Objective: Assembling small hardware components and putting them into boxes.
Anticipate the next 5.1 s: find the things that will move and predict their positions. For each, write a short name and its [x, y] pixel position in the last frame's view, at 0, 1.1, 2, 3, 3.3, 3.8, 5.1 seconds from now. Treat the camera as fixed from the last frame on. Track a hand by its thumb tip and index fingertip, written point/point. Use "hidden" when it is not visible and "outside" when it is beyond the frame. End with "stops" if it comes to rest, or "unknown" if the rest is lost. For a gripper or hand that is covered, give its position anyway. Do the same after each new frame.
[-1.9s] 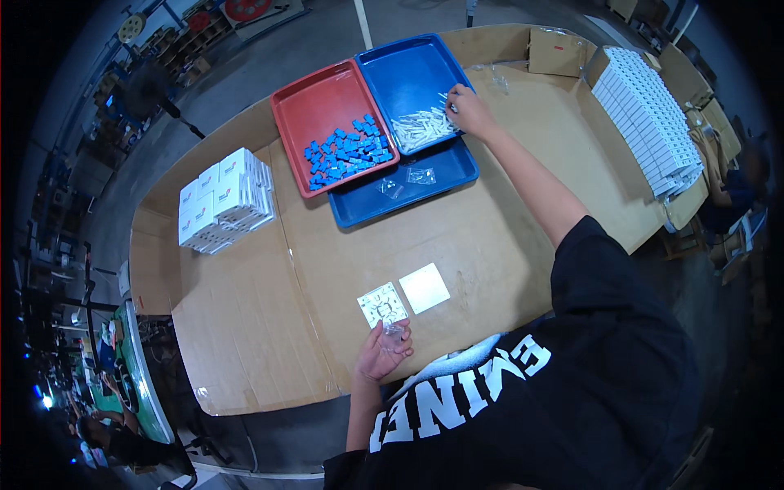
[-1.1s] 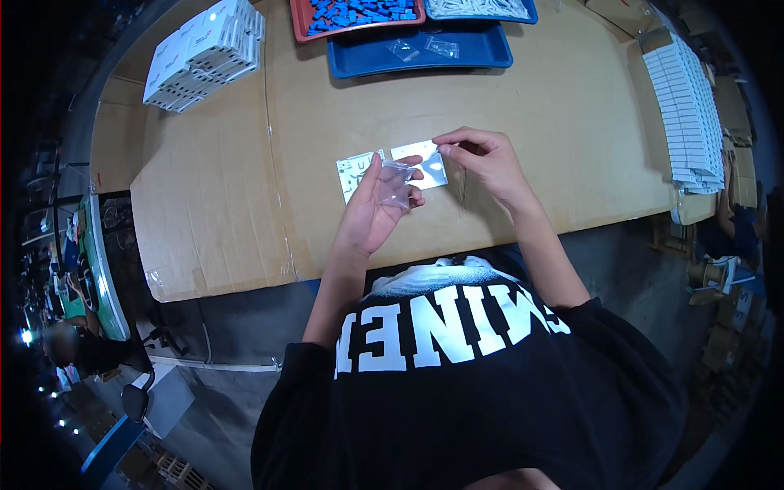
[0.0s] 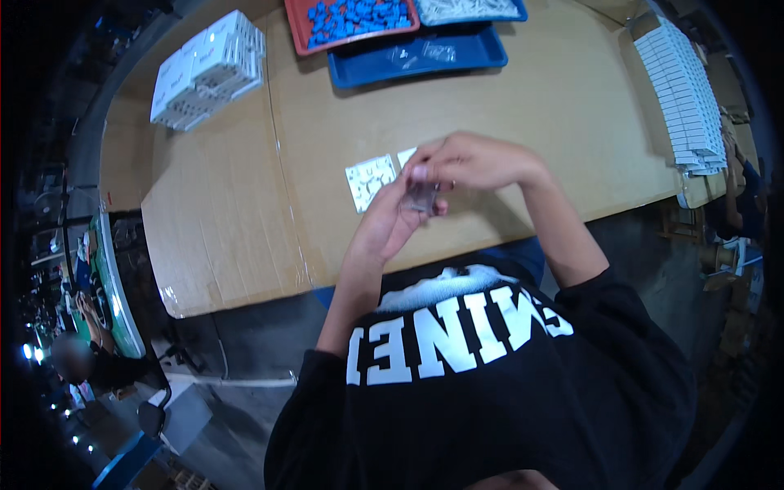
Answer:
small clear plastic bag: [421, 195] [414, 223] [415, 216] [405, 187] [412, 204] [407, 217] [412, 214]
small white plastic pin: hidden hidden outside [412, 147] [408, 189] hidden [413, 226]
left hand: [399, 167]/[431, 170] [399, 203]/[431, 210] [399, 197]/[432, 203] [375, 168]/[413, 162] [388, 179]/[425, 176] [385, 191]/[420, 184] [397, 195]/[428, 201]
right hand: [416, 179]/[422, 193] [483, 20]/[480, 15] outside [427, 142]/[419, 135] [417, 184]/[410, 184] [407, 208]/[407, 214] [495, 34]/[491, 32]

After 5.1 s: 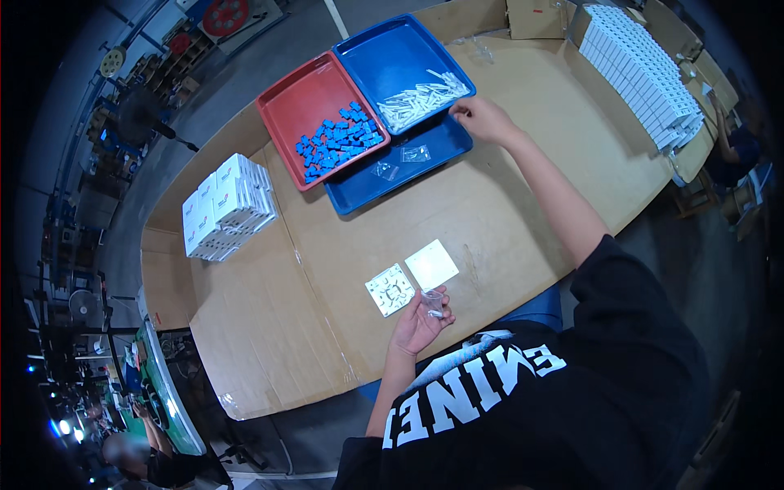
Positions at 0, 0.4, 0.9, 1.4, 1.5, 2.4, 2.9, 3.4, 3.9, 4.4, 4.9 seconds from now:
small clear plastic bag: [432, 304] [436, 302] [437, 304] [439, 300] [437, 303] [427, 283] [430, 292] [427, 291] [426, 295] [419, 279] [417, 289]
small white plastic pin: [435, 314] [438, 312] [439, 314] [441, 310] [439, 313] [430, 294] [430, 302] hidden hidden hidden hidden
small white plastic pin: hidden hidden hidden [441, 72] [433, 74] [432, 250] [423, 279] hidden hidden hidden hidden
left hand: [415, 291]/[443, 289] [417, 289]/[445, 288] [418, 289]/[447, 288] [421, 286]/[451, 284] [419, 288]/[449, 286] [403, 271]/[433, 262] [407, 277]/[432, 268] [402, 277]/[426, 265] [405, 277]/[427, 265] [417, 287]/[423, 263] [403, 277]/[423, 265]
right hand: [457, 116]/[454, 115] [454, 90]/[452, 87] [448, 91]/[446, 84] [441, 76]/[444, 70] [431, 65]/[432, 64] [438, 246]/[435, 240] [430, 273]/[428, 272] [416, 279]/[417, 284] [406, 282]/[419, 289] [402, 260]/[419, 277] [402, 271]/[416, 282]

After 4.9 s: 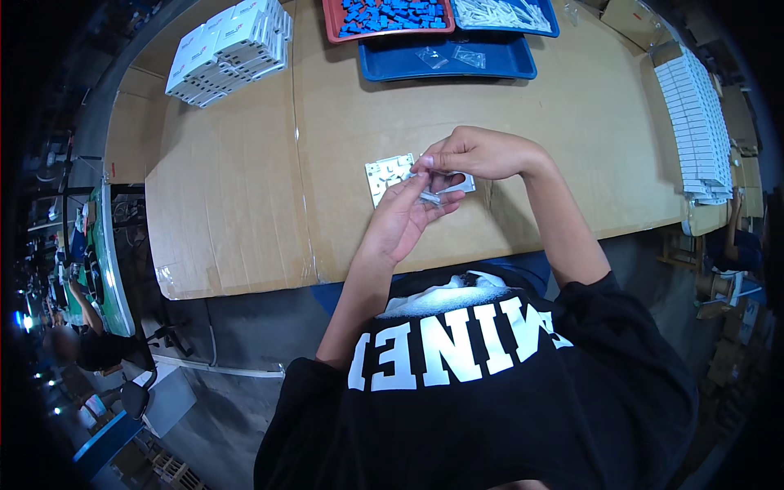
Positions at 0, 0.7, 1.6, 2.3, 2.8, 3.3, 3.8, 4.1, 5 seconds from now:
small clear plastic bag: [430, 189] [429, 189] [434, 217] [428, 183] [418, 170] [445, 180] [442, 195] [437, 203] [442, 229]
small white plastic pin: hidden hidden hidden [516, 17] [535, 30] [464, 146] [441, 188] [439, 199] hidden
left hand: [420, 168]/[443, 165] [416, 172]/[437, 166] [416, 200]/[449, 201] [428, 187]/[442, 163] [393, 154]/[431, 147] [424, 160]/[453, 163] [424, 177]/[449, 178] [415, 181]/[447, 182] [433, 201]/[457, 202]
right hand: [425, 160]/[430, 181] [421, 166]/[426, 183] [530, 36]/[526, 31] [517, 21]/[514, 17] [535, 36]/[532, 31] [472, 147]/[468, 138] [451, 188]/[443, 183] [450, 194]/[440, 186] [445, 228]/[442, 229]

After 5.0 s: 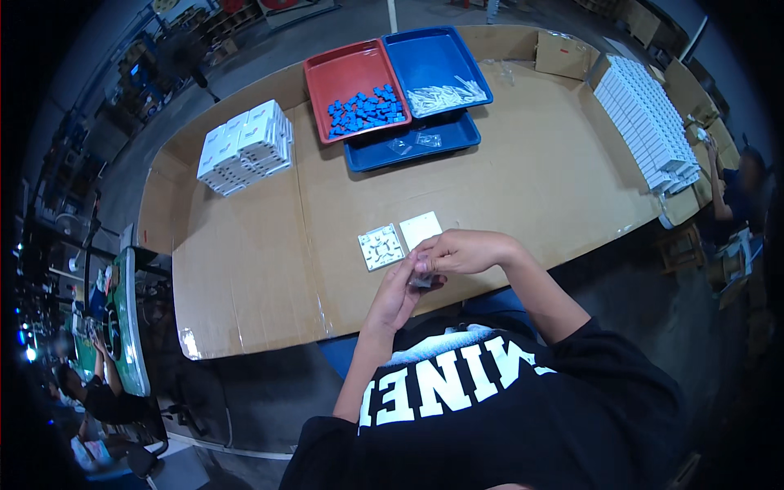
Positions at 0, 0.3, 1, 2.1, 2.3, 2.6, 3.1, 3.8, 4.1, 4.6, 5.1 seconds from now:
small clear plastic bag: [421, 274] [420, 267] [414, 269] [403, 228] [405, 228] [401, 231] [408, 239] [412, 252] [410, 251] [404, 230] [398, 231]
small white plastic pin: hidden hidden hidden [458, 91] [472, 76] [453, 144] [416, 209] [409, 239] hidden hidden hidden
left hand: [409, 252]/[430, 252] [402, 249]/[430, 252] [400, 262]/[425, 253] [395, 226]/[413, 208] [391, 224]/[412, 208] [378, 219]/[408, 210] [387, 224]/[416, 225] [396, 233]/[418, 233] [392, 234]/[418, 235] [403, 233]/[414, 232] [390, 221]/[391, 218]
right hand: [418, 267]/[421, 274] [429, 230]/[425, 238] [471, 96]/[466, 94] [459, 94]/[460, 91] [467, 83]/[468, 74] [459, 140]/[456, 134] [428, 202]/[427, 200] [415, 236]/[413, 235] [418, 245]/[417, 246] [410, 226]/[408, 219] [405, 221]/[403, 206]

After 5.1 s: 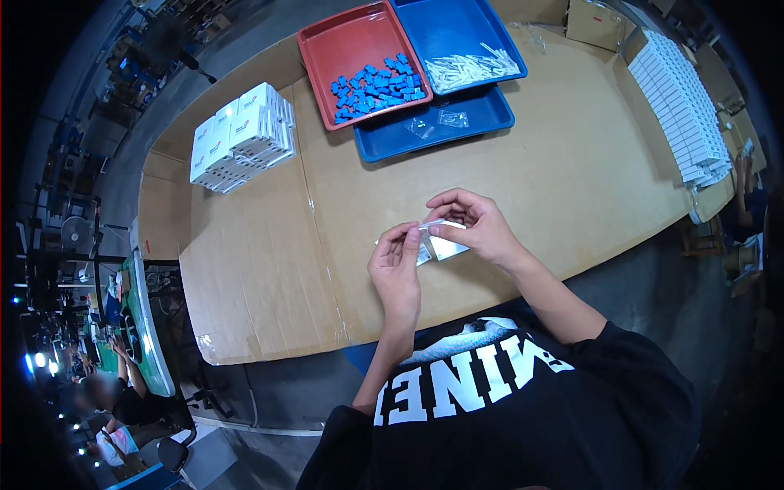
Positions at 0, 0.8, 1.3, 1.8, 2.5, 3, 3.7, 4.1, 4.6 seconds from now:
small clear plastic bag: [424, 241] [413, 245] [417, 246] [421, 245] [421, 250] [421, 247] [408, 247] [417, 242] [418, 246]
left hand: [414, 231]/[414, 224] [398, 242]/[399, 236] [404, 241]/[404, 235] [409, 239]/[409, 233] [409, 242]/[408, 236] [406, 240]/[409, 234] [395, 247]/[407, 245] [397, 246]/[400, 242] [410, 253]/[412, 251]
right hand: [432, 232]/[429, 211] [424, 233]/[421, 227] [426, 232]/[423, 227] [424, 234]/[420, 229] [421, 240]/[418, 238] [427, 231]/[423, 229] [421, 241]/[413, 240] [424, 249]/[414, 224] [420, 252]/[409, 232]

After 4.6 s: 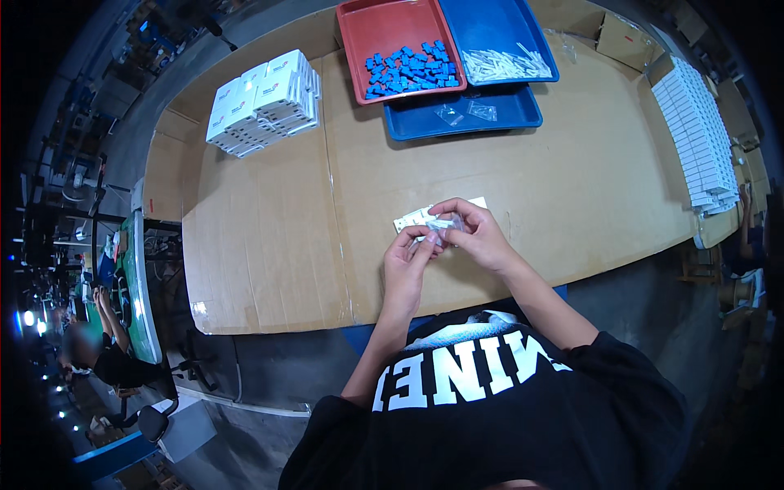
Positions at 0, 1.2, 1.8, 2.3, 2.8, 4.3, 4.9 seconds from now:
small clear plastic bag: [440, 229] [419, 238] [423, 233] stops
left hand: [431, 235]/[432, 233] [417, 237]/[407, 219] [412, 237]/[411, 228] [412, 240]/[412, 231] [414, 241]/[414, 232] [423, 264]/[418, 245] [427, 260]/[408, 219]
right hand: [441, 235]/[431, 214] [433, 242]/[425, 227] [436, 230]/[431, 220] [442, 229]/[437, 220] [440, 232]/[439, 224] [425, 163]/[420, 159] [416, 55]/[411, 46]

